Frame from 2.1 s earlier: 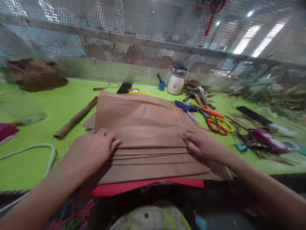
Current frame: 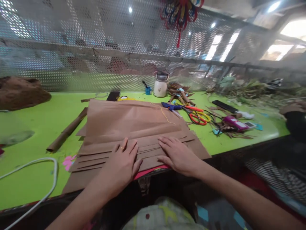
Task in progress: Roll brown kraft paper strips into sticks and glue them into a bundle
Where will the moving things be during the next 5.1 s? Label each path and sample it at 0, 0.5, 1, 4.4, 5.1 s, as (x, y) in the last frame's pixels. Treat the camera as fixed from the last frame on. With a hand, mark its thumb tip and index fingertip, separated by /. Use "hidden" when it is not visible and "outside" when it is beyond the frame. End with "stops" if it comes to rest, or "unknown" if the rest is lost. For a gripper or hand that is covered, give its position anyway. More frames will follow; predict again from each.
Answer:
left hand: (142, 161)/(140, 147) (102, 173)/(99, 153) (94, 171)/(93, 154) (146, 138)/(146, 130) (144, 139)/(146, 131)
right hand: (160, 159)/(159, 143) (180, 151)/(181, 138) (180, 149)/(181, 138) (179, 122)/(173, 128) (193, 108)/(193, 109)

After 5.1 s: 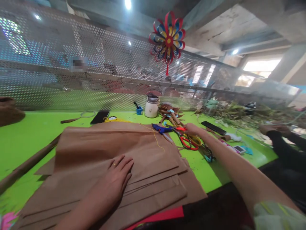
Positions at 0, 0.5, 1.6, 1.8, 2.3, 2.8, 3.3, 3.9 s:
orange utility knife: (181, 128) (187, 131) (204, 175) (194, 162) (199, 170) (199, 170) (203, 172) (194, 177)
left hand: (130, 174)/(134, 163) (131, 175)/(135, 164) (138, 175)/(139, 167) (145, 175)/(140, 168) (145, 174)/(143, 165) stops
right hand: (185, 131)/(186, 132) (193, 131)/(188, 132) (212, 166)/(202, 161) (200, 155)/(194, 152) (202, 162)/(194, 162) (201, 169)/(192, 164) (205, 170)/(195, 165) (199, 171)/(189, 167)

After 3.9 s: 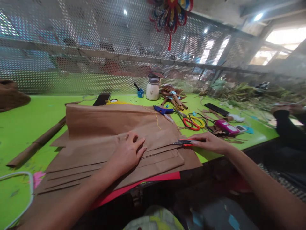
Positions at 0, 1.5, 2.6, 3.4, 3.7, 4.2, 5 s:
orange utility knife: (186, 143) (172, 147) (165, 154) (159, 154) (160, 154) (159, 155) (150, 158)
left hand: (146, 148)/(145, 141) (144, 147)/(145, 142) (139, 147)/(143, 143) (132, 148)/(134, 150) (116, 153)/(122, 153) (110, 163)/(121, 159) (111, 162)/(119, 159)
right hand: (194, 144)/(185, 142) (184, 149)/(177, 147) (176, 155)/(170, 155) (169, 160)/(162, 149) (168, 159)/(163, 149) (170, 160)/(163, 150) (160, 166)/(155, 154)

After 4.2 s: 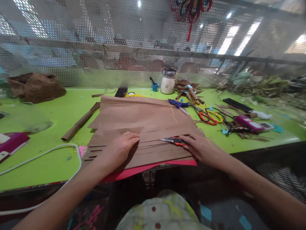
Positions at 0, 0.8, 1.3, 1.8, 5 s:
orange utility knife: (176, 142) (167, 144) (154, 146) (154, 148) (105, 162)
left hand: (134, 143)/(142, 141) (135, 143)/(140, 141) (132, 142)/(139, 142) (122, 142)/(130, 143) (126, 140)/(132, 139)
right hand: (186, 146)/(179, 138) (178, 150)/(172, 141) (165, 151)/(161, 142) (167, 151)/(163, 143) (116, 158)/(119, 149)

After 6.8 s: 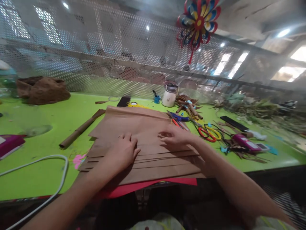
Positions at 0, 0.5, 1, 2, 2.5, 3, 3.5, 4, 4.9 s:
brown kraft paper strip: (147, 144) (150, 136) (153, 120) (151, 135) (145, 124) (146, 122) (146, 121) (146, 123) (148, 124)
left hand: (141, 148)/(136, 144) (139, 134)/(137, 127) unknown
right hand: (164, 138)/(161, 133) (165, 140)/(169, 140) (167, 125)/(169, 129) (159, 147)/(151, 141) (155, 145)/(152, 149) (158, 133)/(156, 146) (158, 134)/(157, 146) (157, 136)/(158, 146) (156, 140)/(159, 148)

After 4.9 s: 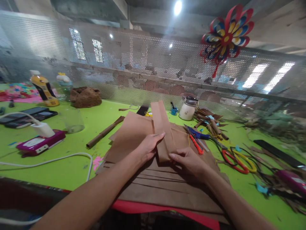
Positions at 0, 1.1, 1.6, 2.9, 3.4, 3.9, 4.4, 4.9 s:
brown kraft paper strip: (164, 135) (164, 138) (165, 140) (166, 140) (167, 141) (168, 145) (178, 134) (177, 137)
left hand: (165, 134)/(169, 137) (167, 135)/(168, 133) (166, 134)/(168, 135) (171, 140)/(171, 135) (170, 137)/(171, 133) (165, 132)/(168, 129) (175, 143)/(170, 143) (174, 146)/(167, 146)
right hand: (171, 156)/(173, 165) (171, 158)/(172, 162) (172, 154)/(172, 160) (173, 156)/(171, 159) (173, 154)/(173, 159) (174, 155)/(172, 158) (178, 145)/(177, 144) (179, 145)/(177, 145)

